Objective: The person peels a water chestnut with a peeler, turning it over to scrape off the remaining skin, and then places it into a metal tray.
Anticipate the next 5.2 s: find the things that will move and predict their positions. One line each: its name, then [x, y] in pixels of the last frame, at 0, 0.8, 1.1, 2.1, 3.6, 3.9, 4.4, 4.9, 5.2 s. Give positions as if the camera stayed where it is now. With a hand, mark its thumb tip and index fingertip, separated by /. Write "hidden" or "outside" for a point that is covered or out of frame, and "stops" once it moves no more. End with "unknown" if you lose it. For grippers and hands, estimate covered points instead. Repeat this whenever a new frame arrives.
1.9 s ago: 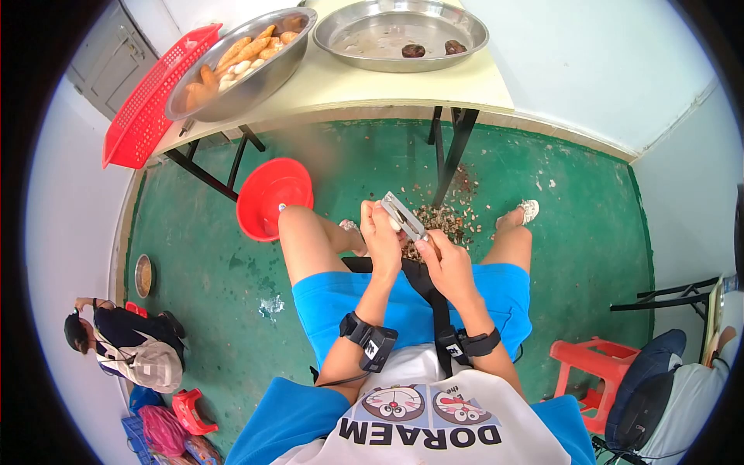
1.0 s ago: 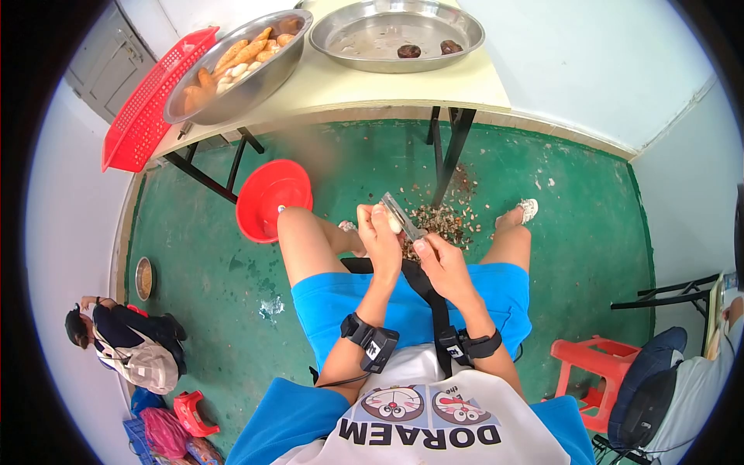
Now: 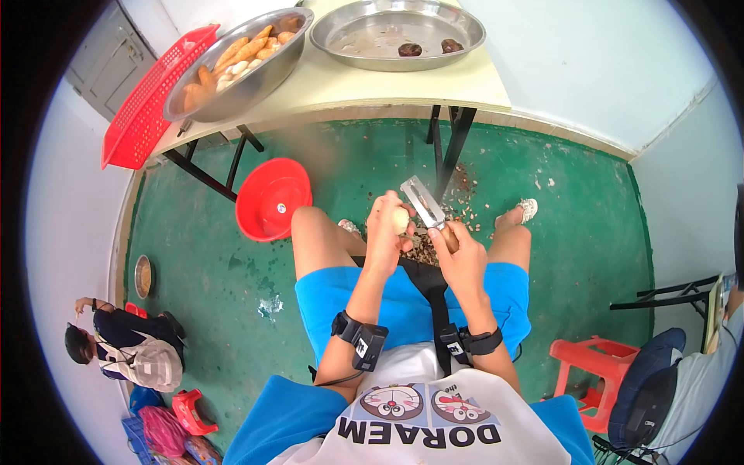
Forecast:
metal peeler with wooden handle: [432, 216] [437, 217] [424, 221] [417, 222] [417, 231] [422, 232] [416, 228] [421, 220] [426, 220]
left hand: [380, 192]/[399, 203] [380, 194]/[392, 201] [369, 193]/[401, 203] [376, 196]/[396, 199] [375, 204]/[386, 202] [380, 206]/[384, 207] [380, 203]/[378, 208] [390, 199]/[387, 203] [396, 199]/[392, 206]
right hand: [433, 232]/[445, 228] [437, 232]/[449, 227] [429, 236]/[437, 230] [421, 239]/[430, 231] [425, 248]/[432, 236] [428, 249]/[433, 239] [422, 244]/[426, 243] [425, 240]/[427, 239] [432, 237]/[435, 240]

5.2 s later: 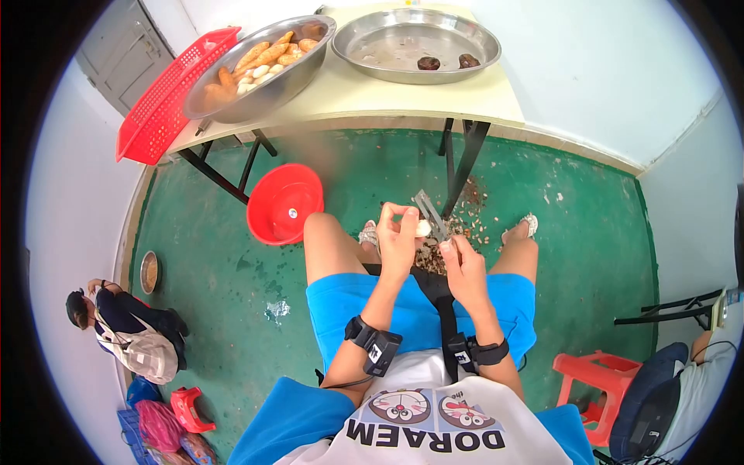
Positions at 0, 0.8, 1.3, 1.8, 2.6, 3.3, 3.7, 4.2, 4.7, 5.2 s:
partly peeled water chestnut: [422, 228] [424, 229] [426, 228] [411, 217] [405, 226] [425, 229] [416, 219] [406, 223] stops
metal peeler with wooden handle: [438, 228] [439, 227] [440, 227] [455, 221] [427, 235] [474, 218] [456, 222] [427, 235] stops
left hand: [410, 207]/[407, 213] [416, 209]/[410, 217] [415, 208]/[413, 220] [400, 199]/[416, 213] [390, 206]/[407, 221] [416, 209]/[421, 220] [401, 201]/[426, 205] [387, 202]/[419, 212] [387, 204]/[414, 210] [388, 206]/[411, 209]

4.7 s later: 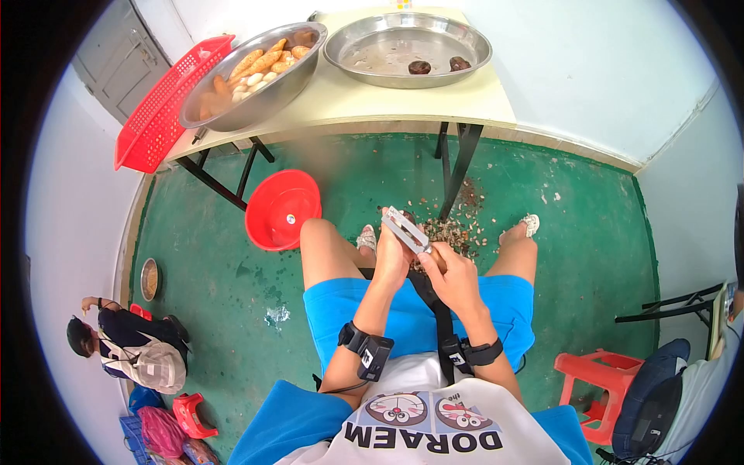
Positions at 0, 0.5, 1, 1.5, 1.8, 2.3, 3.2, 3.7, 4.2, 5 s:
metal peeler with wooden handle: [418, 242] [420, 241] [419, 243] [418, 241] [416, 240] [466, 216] [419, 239] [433, 229] [418, 235] [415, 236]
left hand: [382, 210]/[409, 215] [382, 212]/[406, 215] [381, 215]/[401, 214] [381, 216]/[391, 214] [382, 215]/[388, 211] [386, 215]/[406, 218] [379, 211]/[412, 218] [383, 206]/[401, 199] [383, 206]/[407, 207] [371, 208]/[390, 210]
right hand: [422, 256]/[431, 251] [426, 256]/[432, 248] [422, 257]/[432, 253] [421, 256]/[428, 256] [419, 254]/[425, 256] [463, 230]/[463, 240] [430, 251]/[433, 251] [438, 244]/[440, 244] [424, 248]/[430, 239] [419, 252]/[427, 241]

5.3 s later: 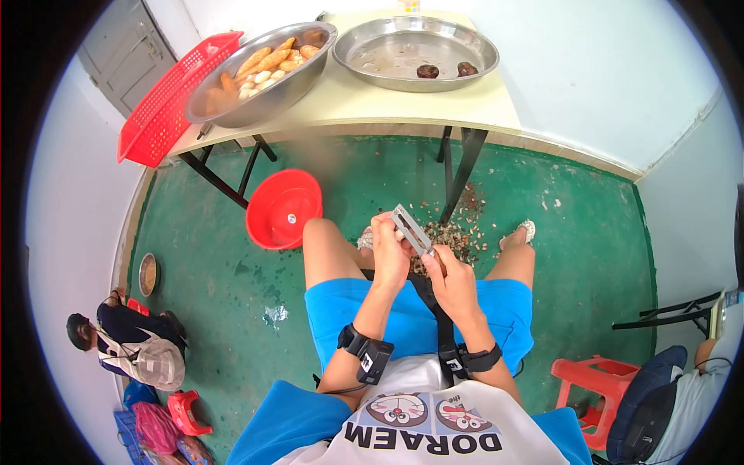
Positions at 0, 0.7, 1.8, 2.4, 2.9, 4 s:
partly peeled water chestnut: [401, 234] [408, 237] [414, 242] [417, 239] [417, 241] [403, 233]
metal peeler with wooden handle: [422, 242] [428, 240] [427, 240] [430, 234] [481, 225] [419, 246]
left hand: [386, 218]/[396, 216] [394, 221]/[413, 223] [400, 223]/[408, 224] [403, 221]/[411, 222] [403, 222]/[420, 228] [384, 219]/[410, 223]
right hand: [425, 257]/[430, 252] [433, 254]/[439, 247] [432, 255]/[435, 256] [433, 249]/[437, 249] [477, 237]/[468, 244] [424, 259]/[432, 257]

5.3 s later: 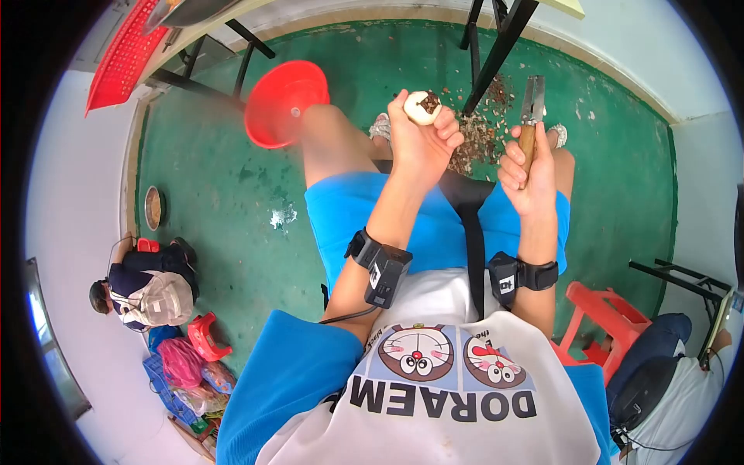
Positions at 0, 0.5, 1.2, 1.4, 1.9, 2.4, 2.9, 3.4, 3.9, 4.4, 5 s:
partly peeled water chestnut: [422, 107] [415, 106] [437, 103] [428, 105] [432, 109] [440, 107] [447, 114] [457, 111] [463, 107] [442, 114] [450, 97]
metal peeler with wooden handle: [530, 124] [543, 127] [495, 115] [465, 131] [467, 127] [470, 128] [474, 126] [475, 116] [517, 111] [473, 127] [471, 117]
left hand: [405, 92]/[431, 109] [397, 89]/[425, 108] [414, 84]/[448, 96] [405, 83]/[443, 94] [409, 86]/[439, 85] [420, 82]/[449, 76] [430, 86]/[436, 98] [446, 91]/[447, 93] [444, 88]/[463, 91] [415, 85]/[461, 98] [435, 89]/[437, 91]
right hand: [541, 125]/[518, 133] [555, 129]/[534, 133] [501, 133]/[494, 141] [474, 150]/[480, 143] [475, 147]/[483, 142] [474, 148]/[486, 136] [478, 146]/[487, 139] [482, 138]/[478, 146] [520, 127]/[498, 141] [481, 147]/[490, 140] [483, 134]/[474, 152]

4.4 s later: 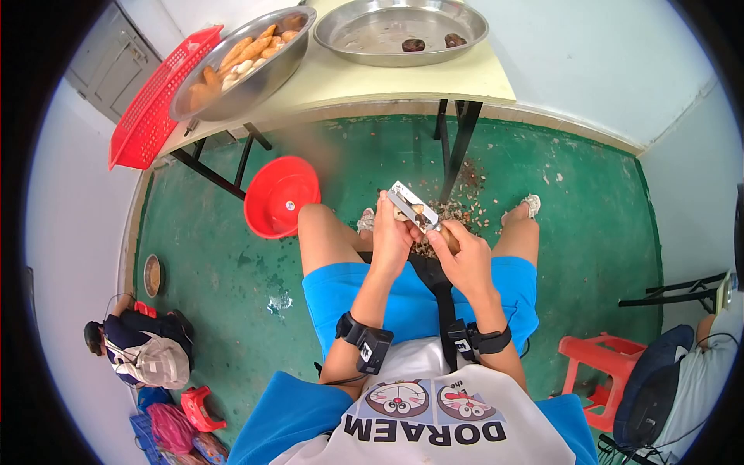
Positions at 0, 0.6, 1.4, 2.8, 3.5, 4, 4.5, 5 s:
partly peeled water chestnut: [402, 212] [407, 198] [401, 194] [427, 196] [411, 194] [401, 200] [398, 206] [421, 204]
metal peeler with wooden handle: [425, 219] [425, 211] [474, 190] [458, 195] [439, 201] [427, 211] [421, 215] [455, 195]
left hand: [381, 192]/[416, 197] [394, 194]/[398, 194] [388, 181]/[407, 189] [412, 191]/[419, 184] [395, 182]/[421, 181] [383, 181]/[413, 183] [380, 187]/[395, 192] [406, 190]/[411, 194]
right hand: [432, 234]/[440, 226] [433, 223]/[431, 238] [484, 194]/[465, 208] [464, 203]/[454, 223] [441, 218]/[444, 223] [428, 227]/[440, 222] [425, 229]/[439, 228] [457, 209]/[461, 220]

